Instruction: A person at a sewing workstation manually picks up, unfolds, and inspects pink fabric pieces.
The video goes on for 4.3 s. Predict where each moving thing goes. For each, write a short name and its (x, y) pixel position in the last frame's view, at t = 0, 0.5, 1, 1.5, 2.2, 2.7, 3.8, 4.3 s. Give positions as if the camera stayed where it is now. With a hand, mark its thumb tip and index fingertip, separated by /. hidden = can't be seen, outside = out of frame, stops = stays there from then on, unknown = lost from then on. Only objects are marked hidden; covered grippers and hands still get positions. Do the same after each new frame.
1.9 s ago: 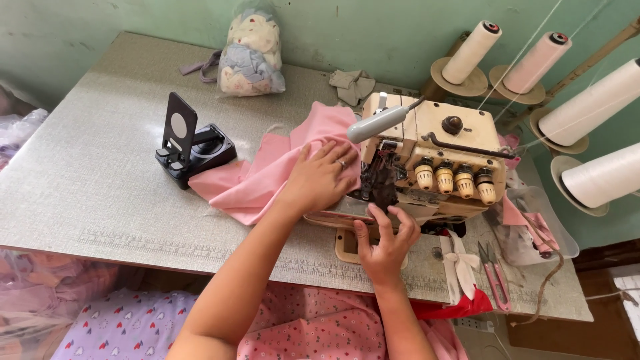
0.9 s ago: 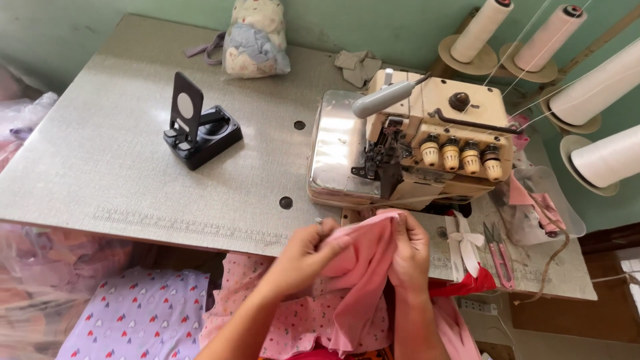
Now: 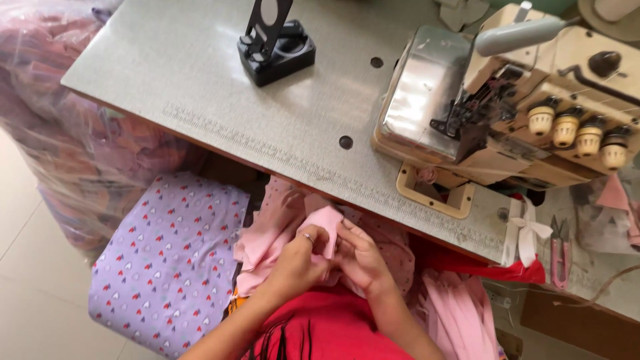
pink fabric garment piece: (295, 240) (303, 260) (306, 263) (295, 253) (353, 254) (304, 250) (286, 264) (284, 258)
left hand: (331, 258)/(325, 246) (334, 234)/(328, 236) (335, 227)/(331, 233) (318, 215)/(317, 221) (279, 203)/(271, 207) (263, 216)/(267, 218) (289, 231)/(291, 226) (288, 229)/(294, 224)
right hand: (336, 226)/(331, 219) (327, 238)/(330, 234) (329, 234)/(332, 234) (378, 242)/(376, 239) (457, 266)/(458, 265) (320, 243)/(335, 233) (285, 234)/(288, 230) (290, 225)/(292, 226)

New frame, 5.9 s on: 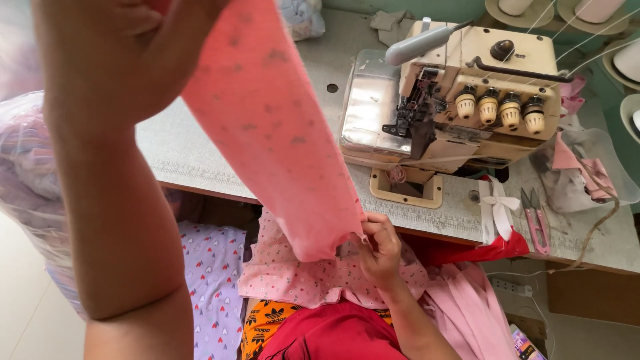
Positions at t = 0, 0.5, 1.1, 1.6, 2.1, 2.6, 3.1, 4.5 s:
pink fabric garment piece: (275, 130) (245, 137) (231, 152) (295, 157) (349, 210) (366, 215) (367, 213) (365, 193)
left hand: outside/(113, 37) outside (75, 1)/outside (284, 25)/(294, 28) (390, 117)/(380, 119) (402, 146)/(407, 128) (408, 139)/(398, 122) (414, 139)/(398, 95)
right hand: (351, 235)/(354, 228) (364, 234)/(366, 233) (368, 232)/(376, 233) (345, 278)/(341, 277) (347, 306)/(349, 305) (433, 269)/(429, 263) (433, 269)/(430, 264) (369, 294)/(370, 296)

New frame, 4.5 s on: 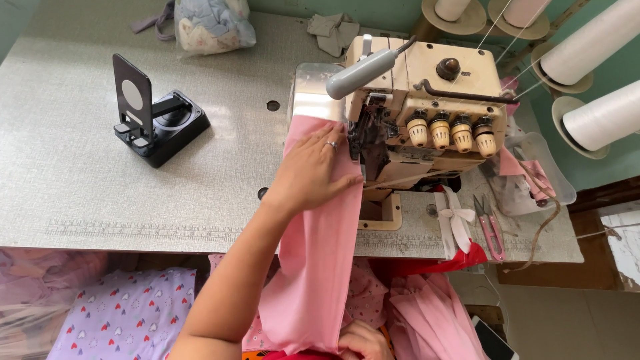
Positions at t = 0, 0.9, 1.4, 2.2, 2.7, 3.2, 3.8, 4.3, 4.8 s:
pink fabric garment piece: (318, 235) (315, 225) (312, 224) (304, 176) (308, 167) (298, 164) (305, 172) stops
left hand: (364, 176)/(342, 124) (253, 214)/(260, 221) (290, 263)/(291, 218) (306, 138)/(297, 89) (310, 170)/(274, 87) (261, 185)/(236, 206) (256, 219)/(264, 207) (240, 222)/(250, 213) (265, 234)/(262, 197)
right hand: (335, 343)/(336, 344) (340, 352)/(338, 349) (342, 341)/(338, 337) (350, 236)/(346, 230) (352, 214)/(356, 198) (343, 243)/(351, 243) (351, 257)/(349, 270) (358, 251)/(360, 270) (352, 256)/(352, 250)

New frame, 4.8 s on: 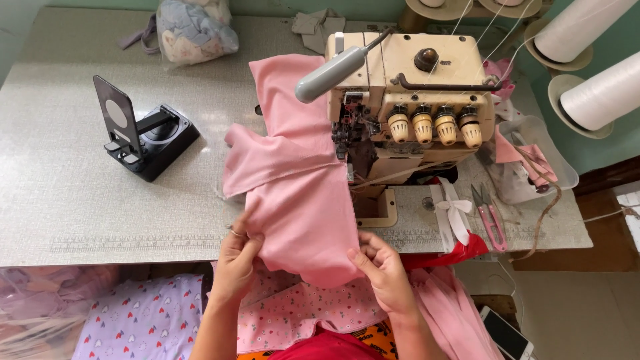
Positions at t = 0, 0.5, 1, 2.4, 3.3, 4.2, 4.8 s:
pink fabric garment piece: (297, 172) (300, 174) (299, 160) (301, 152) (299, 159) stops
left hand: (261, 236)/(256, 200) (265, 238)/(279, 198) (250, 191)/(275, 151) (295, 271)/(302, 265) (295, 269)/(293, 267) (292, 262)/(297, 259) (288, 259)/(292, 260)
right hand: (350, 253)/(349, 246) (372, 256)/(366, 254) (343, 237)/(336, 237) (325, 275)/(334, 259) (327, 291)/(343, 274) (343, 287)/(342, 275) (332, 297)/(342, 284)

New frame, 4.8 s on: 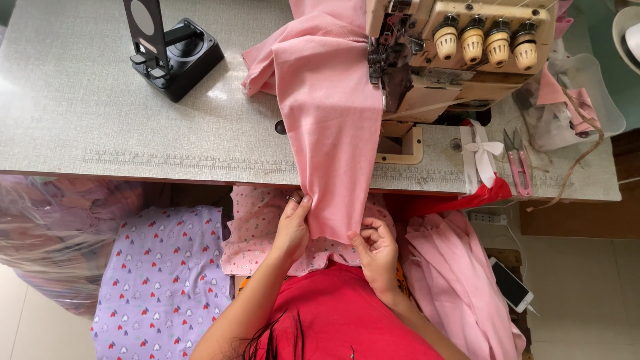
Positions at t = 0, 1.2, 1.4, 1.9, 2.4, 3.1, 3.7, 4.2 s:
pink fabric garment piece: (328, 90) (328, 99) (327, 105) (321, 95) (326, 20) outside outside (249, 132)
left hand: (309, 193)/(312, 194) (323, 219)/(321, 195) (326, 218)/(324, 192) (317, 202)/(313, 154) (320, 142)/(321, 91) (364, 81)/(364, 56) (320, 129)/(324, 113) (230, 138)/(221, 131)
right hand: (349, 233)/(359, 222) (355, 254)/(354, 259) (355, 266)/(357, 270) (357, 261)/(359, 244) (360, 214)/(365, 194) (371, 104)/(370, 93) (343, 137)/(346, 107) (407, 202)/(394, 189)

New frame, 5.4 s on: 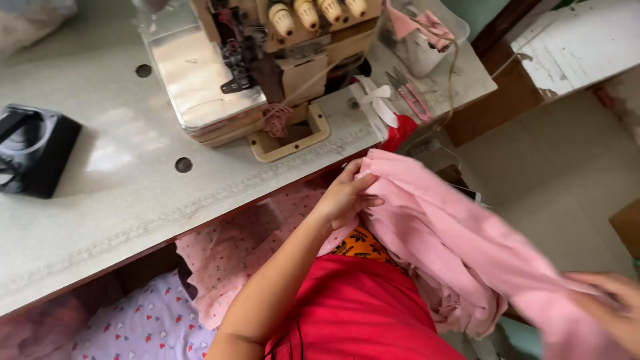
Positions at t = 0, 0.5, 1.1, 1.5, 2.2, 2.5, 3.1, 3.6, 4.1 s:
pink fabric garment piece: (470, 235) (343, 234) (343, 234) (343, 234) (343, 234) (343, 234) (343, 234) hidden hidden
pink dotted fabric piece: (255, 250) (265, 245) (261, 256) (249, 294) (232, 320) (215, 312) (220, 309) (212, 319) (224, 321)
left hand: (371, 177)/(369, 164) (213, 275)/(209, 261) (212, 319)/(206, 317) (200, 301)/(194, 303) (181, 301)/(188, 297) (187, 316)/(194, 323) (189, 276)/(198, 277) (200, 283)/(209, 277) (215, 283)/(218, 287)
right hand: (558, 293)/(551, 275) (345, 204)/(345, 188) (344, 204)/(344, 182) (211, 312)/(205, 298) (185, 306)/(189, 300) (187, 285)/(191, 290) (206, 280)/(210, 279) (207, 289)/(217, 284) (234, 285)/(229, 269)

